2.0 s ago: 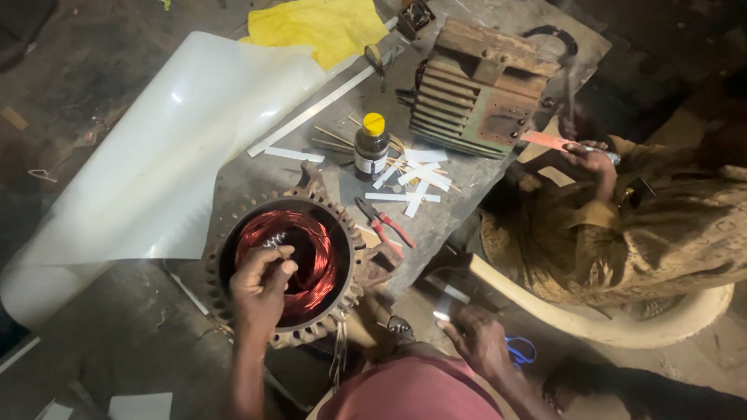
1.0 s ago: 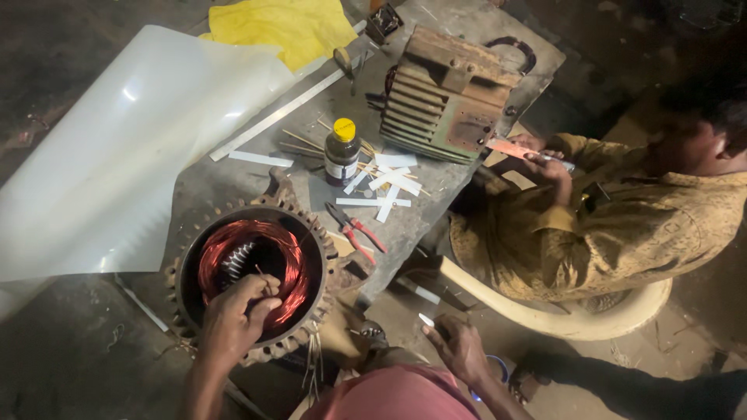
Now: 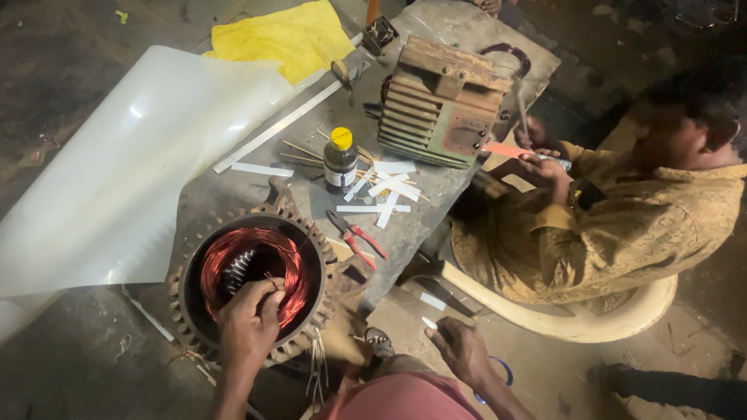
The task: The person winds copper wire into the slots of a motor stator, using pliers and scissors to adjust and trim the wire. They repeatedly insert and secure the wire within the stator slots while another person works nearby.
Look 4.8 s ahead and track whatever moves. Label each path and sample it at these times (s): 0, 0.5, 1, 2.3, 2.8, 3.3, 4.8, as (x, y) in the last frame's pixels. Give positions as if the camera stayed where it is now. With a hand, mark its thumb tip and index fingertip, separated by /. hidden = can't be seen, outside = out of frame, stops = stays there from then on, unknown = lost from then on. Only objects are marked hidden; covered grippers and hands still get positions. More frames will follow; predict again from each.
blue-handled scissors: (466, 351) (466, 361) (441, 294) (367, 238) (402, 230) (403, 227) (359, 182)
copper wire end: (280, 278) (268, 279) (254, 281) (322, 254) (328, 243) hidden hidden
left hand: (277, 293)/(275, 282) (255, 282)/(254, 276) (314, 260)/(301, 238) (320, 260)/(315, 256) (328, 251)/(326, 246) (326, 253)/(326, 251) (337, 253)/(336, 250)
right hand: (430, 330)/(439, 331) (430, 337)/(438, 335) (417, 269)/(421, 275) (355, 254)/(322, 256) (363, 226)/(358, 220) (366, 239)/(372, 237) (362, 254)/(352, 226)

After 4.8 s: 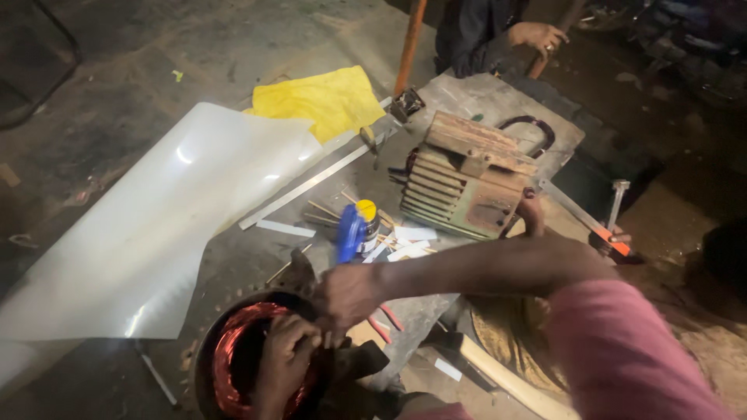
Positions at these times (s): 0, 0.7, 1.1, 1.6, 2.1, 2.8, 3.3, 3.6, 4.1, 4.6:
blue-handled scissors: (343, 271) (407, 328) (379, 371) (411, 364) (396, 314) (362, 274) (359, 278) (379, 374) (366, 357) (390, 296)
right hand: (339, 345)/(333, 314) (367, 341)/(364, 328) (348, 352)/(334, 327) (370, 312)/(366, 310) (352, 327)/(350, 310) (348, 340)/(342, 309) (341, 346)/(331, 318) (335, 348)/(327, 324) (335, 334)/(338, 329) (348, 349)/(349, 322)

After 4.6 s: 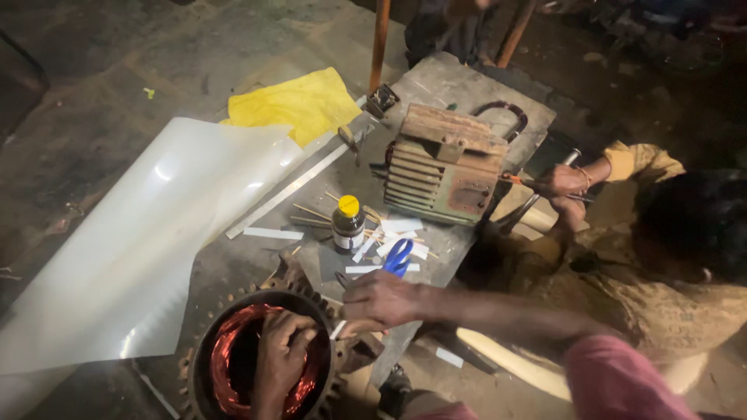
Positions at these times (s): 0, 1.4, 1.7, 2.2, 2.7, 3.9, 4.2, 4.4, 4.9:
blue-handled scissors: (375, 287) (354, 301) (362, 281) (400, 312) (401, 361) (394, 259) (395, 309) (395, 310) (376, 298)
copper wire end: (316, 327) (310, 322) (316, 320) (319, 317) (317, 320) (322, 317) (320, 316) (320, 316) (324, 308)
left hand: (311, 331)/(309, 327) (308, 328)/(310, 322) (312, 325)/(310, 322) (313, 321)/(311, 316) (313, 323)/(310, 321) (316, 322)/(313, 320) (315, 320)/(314, 318) (316, 320)/(315, 316) (320, 313)/(318, 308)
right hand: (340, 339)/(339, 315) (328, 340)/(334, 315) (338, 337)/(336, 305) (354, 315)/(351, 304) (368, 317)/(363, 309) (363, 305)/(359, 295) (365, 323)/(340, 296) (368, 325)/(345, 292) (359, 323)/(315, 323)

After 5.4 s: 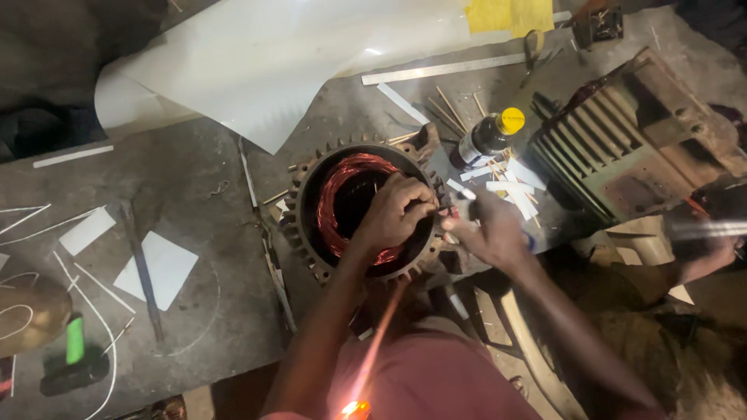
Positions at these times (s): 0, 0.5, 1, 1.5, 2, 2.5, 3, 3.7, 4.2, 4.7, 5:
blue-handled scissors: (490, 230) (486, 188) (515, 220) (438, 287) (508, 293) (492, 304) (521, 212) (540, 205) (543, 236) (504, 245) (494, 225)
right hand: (442, 224)/(457, 189) (440, 232)/(457, 206) (458, 243)/(454, 215) (445, 233)/(451, 207) (507, 238)/(522, 218) (497, 238)/(500, 239) (458, 239)/(472, 218) (471, 233)/(483, 210) (480, 227)/(508, 227) (455, 232)/(458, 204) (455, 246)/(446, 209)

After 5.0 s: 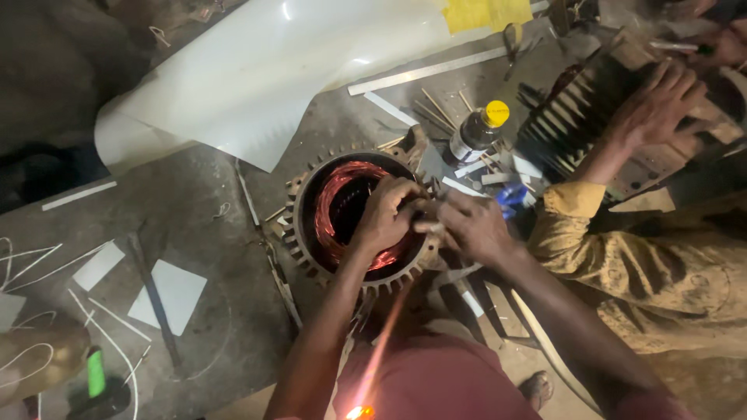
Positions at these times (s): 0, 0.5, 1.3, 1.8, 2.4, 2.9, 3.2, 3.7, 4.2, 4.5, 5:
blue-handled scissors: (475, 212) (476, 211) (466, 170) (453, 276) (433, 281) (463, 285) (476, 250) (507, 172) (543, 206) (499, 224) (484, 216)
left hand: (421, 203)/(422, 197) (415, 204)/(416, 199) (416, 207)/(411, 202) (413, 205)/(412, 200) (414, 205)/(414, 203) (413, 207)/(410, 207) (410, 207)/(412, 203) (407, 207)/(405, 203) (430, 201)/(428, 201) stops
right hand: (443, 236)/(430, 202) (419, 224)/(438, 195) (442, 229)/(446, 208) (425, 235)/(423, 204) (426, 232)/(439, 211) (441, 230)/(444, 237) (444, 211)/(445, 216) (459, 211)/(461, 201) (487, 232)/(493, 225) (451, 217)/(472, 207) (450, 194)/(450, 186)

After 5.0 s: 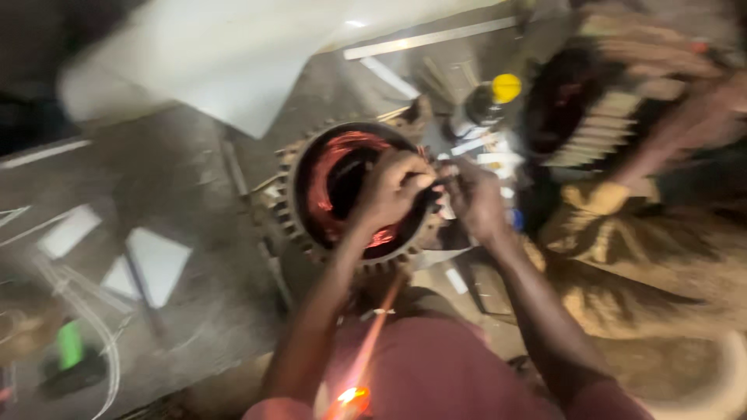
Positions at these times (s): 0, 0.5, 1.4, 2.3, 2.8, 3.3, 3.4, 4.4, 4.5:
blue-handled scissors: (482, 201) (509, 193) (490, 148) (503, 257) (487, 290) (481, 230) (485, 213) (578, 196) (522, 252)
right hand: (449, 175)/(449, 167) (455, 191)/(449, 157) (444, 198)/(461, 168) (486, 208)/(489, 180) (496, 223)/(495, 205) (468, 192)/(479, 170) (459, 188)/(465, 185) (522, 210)/(505, 190) (488, 225)/(482, 188)

